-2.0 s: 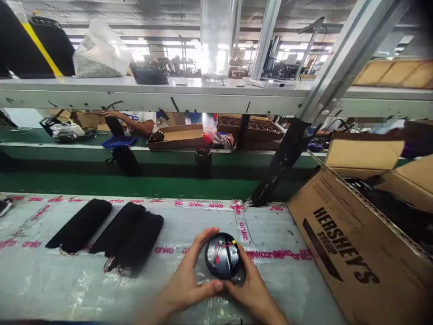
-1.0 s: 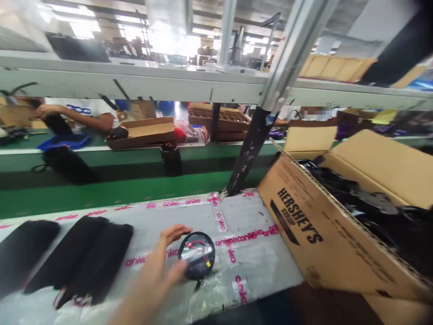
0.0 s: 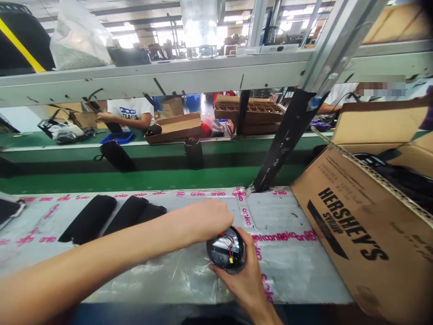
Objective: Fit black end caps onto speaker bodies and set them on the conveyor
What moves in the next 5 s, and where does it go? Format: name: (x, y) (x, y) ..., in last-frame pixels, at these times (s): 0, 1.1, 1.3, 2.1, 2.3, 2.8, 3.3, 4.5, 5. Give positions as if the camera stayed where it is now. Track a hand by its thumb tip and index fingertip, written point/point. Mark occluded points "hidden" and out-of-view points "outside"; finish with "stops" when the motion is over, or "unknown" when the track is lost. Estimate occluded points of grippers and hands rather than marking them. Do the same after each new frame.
right hand: (215, 260)/(234, 229) (220, 253)/(229, 256) (223, 250)/(231, 255) (230, 263)/(229, 242) (248, 223)/(237, 234) (220, 228)/(220, 235) (225, 229)/(223, 233) (215, 233)/(216, 237) (214, 237)/(221, 249)

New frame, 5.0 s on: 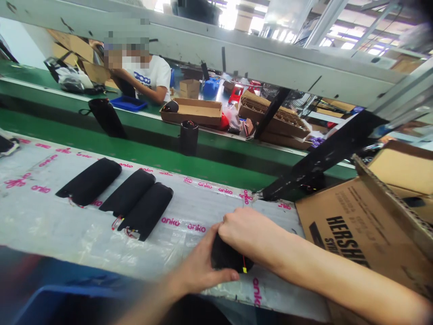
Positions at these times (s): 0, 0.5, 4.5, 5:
black cylindrical speaker body: (231, 254) (234, 251) (232, 222) (232, 222)
left hand: (242, 280)/(232, 227) (242, 278)/(236, 236) unknown
right hand: (225, 234)/(231, 247) (228, 231)/(230, 238) outside unknown

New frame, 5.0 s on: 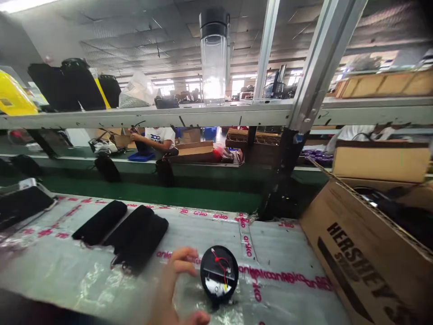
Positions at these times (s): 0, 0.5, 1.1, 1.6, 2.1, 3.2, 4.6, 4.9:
black cylindrical speaker body: (219, 274) (224, 271) (211, 272) (216, 243) (222, 235) (212, 226) (198, 229) (196, 228)
black end cap with strap: hidden hidden (258, 269) (232, 201) (243, 200) (233, 201) (222, 212) (219, 211)
left hand: (205, 308)/(196, 273) (234, 269)/(231, 263) (228, 253)/(224, 251) (230, 229)/(230, 228) (234, 224)/(231, 222) (226, 214)/(225, 213) (209, 225)/(208, 218) (204, 224)/(203, 223)

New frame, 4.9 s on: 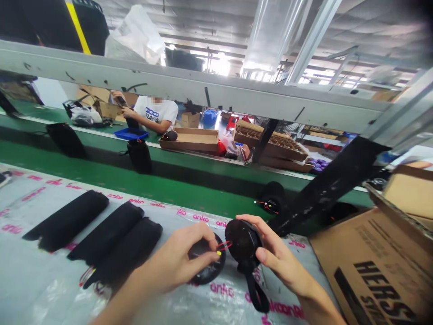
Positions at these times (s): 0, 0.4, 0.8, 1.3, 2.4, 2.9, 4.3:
black cylindrical speaker body: (205, 259) (211, 273) (209, 275) (206, 285) (219, 279) (218, 285) (201, 172)
black end cap with strap: (242, 242) (248, 256) (242, 270) (213, 284) (219, 272) (218, 282) (203, 159)
black cylindrical speaker body: (272, 198) (272, 198) (272, 198) (272, 198) (272, 198) (272, 198) (253, 192)
left hand: (215, 254)/(215, 253) (222, 252)/(232, 255) (218, 252)/(220, 253) (227, 297)/(208, 235) (211, 253)/(224, 247) (216, 256)/(230, 246) (204, 225)/(206, 233)
right hand: (256, 250)/(238, 220) (260, 260)/(243, 224) (231, 268)/(227, 226) (219, 301)/(216, 236) (242, 280)/(239, 257) (251, 285)/(240, 254) (245, 191)/(251, 186)

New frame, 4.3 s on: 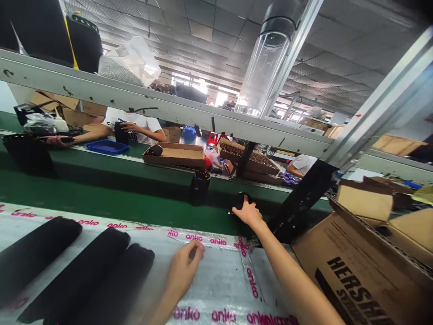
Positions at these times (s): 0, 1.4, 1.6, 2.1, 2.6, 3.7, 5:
black cylindrical speaker body: (242, 205) (238, 294) (238, 294) (240, 298) (238, 302) (239, 303) hidden
left hand: (203, 244)/(204, 253) (240, 271)/(248, 268) (243, 267)/(249, 264) (250, 272)/(249, 270) (245, 276)/(239, 254) (231, 272)/(228, 280) unknown
right hand: (236, 205)/(240, 199) outside/(223, 268) outside/(222, 269) (264, 248)/(256, 257) (247, 268)/(242, 273) (246, 270)/(261, 287) unknown

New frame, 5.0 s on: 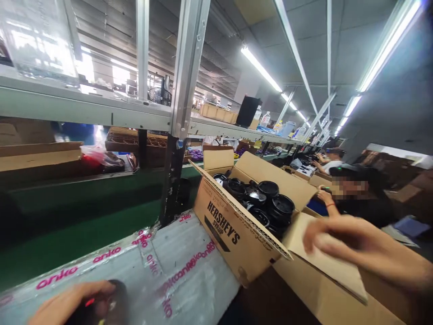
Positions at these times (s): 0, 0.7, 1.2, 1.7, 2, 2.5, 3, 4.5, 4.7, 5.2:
black cylindrical speaker body: hidden (97, 324) outside outside outside outside outside outside outside outside
black end cap with strap: hidden hidden (177, 304) (176, 292) (169, 278) (140, 302) (133, 303) (138, 294) (135, 293) (122, 316)

